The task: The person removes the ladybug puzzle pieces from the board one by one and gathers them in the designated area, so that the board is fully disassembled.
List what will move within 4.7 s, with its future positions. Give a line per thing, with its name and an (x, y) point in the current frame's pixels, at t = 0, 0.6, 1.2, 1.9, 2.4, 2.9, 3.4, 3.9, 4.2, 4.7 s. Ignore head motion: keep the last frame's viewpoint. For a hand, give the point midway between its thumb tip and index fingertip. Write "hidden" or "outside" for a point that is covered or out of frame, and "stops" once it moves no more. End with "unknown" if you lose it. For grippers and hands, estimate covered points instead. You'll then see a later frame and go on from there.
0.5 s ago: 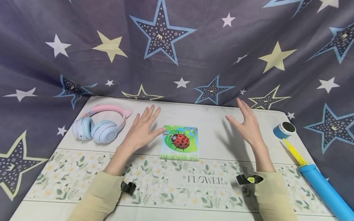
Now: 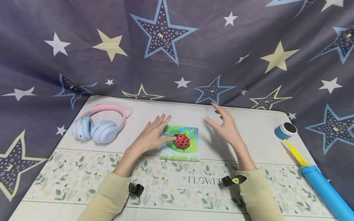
left hand: (169, 126) (179, 141) (180, 144) unknown
right hand: (205, 111) (188, 127) (187, 132) stops

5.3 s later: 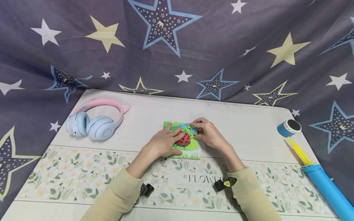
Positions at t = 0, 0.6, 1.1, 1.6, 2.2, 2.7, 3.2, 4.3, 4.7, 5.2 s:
blue and green corner puzzle piece: (193, 130) (194, 128) (209, 127) (236, 127) (251, 129) stops
right hand: (188, 130) (189, 128) (206, 126) (232, 125) (247, 128) (248, 129) (249, 126) (216, 108) (199, 118) (189, 131)

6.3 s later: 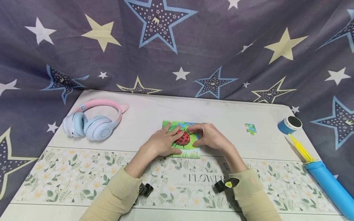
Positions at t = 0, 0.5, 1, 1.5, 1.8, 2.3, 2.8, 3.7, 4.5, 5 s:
red and green puzzle piece: (191, 138) (191, 138) (190, 138) (191, 137) (190, 137) (191, 137) (191, 136) (207, 135) (249, 138) (253, 139)
right hand: (186, 137) (185, 138) (185, 138) (185, 138) (187, 140) (191, 141) (192, 140) (205, 135) (245, 138) (249, 140)

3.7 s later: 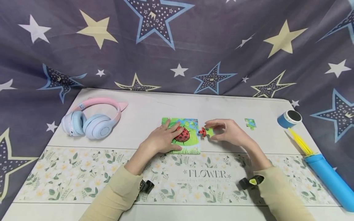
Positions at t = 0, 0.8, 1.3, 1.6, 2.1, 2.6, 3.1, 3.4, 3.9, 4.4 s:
red and green puzzle piece: (206, 132) (248, 134) (252, 135) stops
right hand: (204, 131) (245, 134) (249, 135) (249, 135) (251, 129) (243, 107) (208, 108) (193, 122) (185, 135) (185, 140)

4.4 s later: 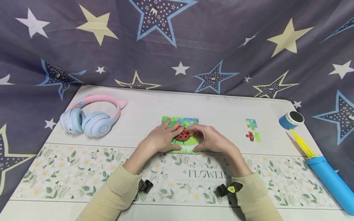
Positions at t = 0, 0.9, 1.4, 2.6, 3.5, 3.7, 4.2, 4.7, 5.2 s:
green and white corner puzzle piece: (192, 145) (192, 144) (191, 144) (191, 143) (233, 142) (248, 144) (260, 149) stops
right hand: (185, 140) (185, 142) (186, 144) (186, 142) (230, 141) (244, 143) (255, 148) (255, 150) (255, 144)

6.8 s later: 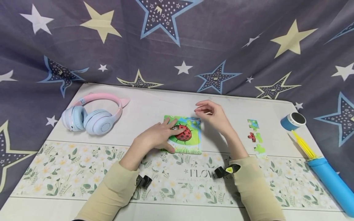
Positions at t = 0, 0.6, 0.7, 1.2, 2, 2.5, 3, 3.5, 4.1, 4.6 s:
blue, green and red puzzle piece: (183, 122) (183, 122) (183, 122) (183, 122) (184, 122) (184, 122) (184, 122) (184, 122) (184, 122) (201, 119)
right hand: (193, 109) (183, 121) (183, 122) (182, 123) (184, 123) (182, 122) (181, 122) (181, 122) (183, 122) (200, 120)

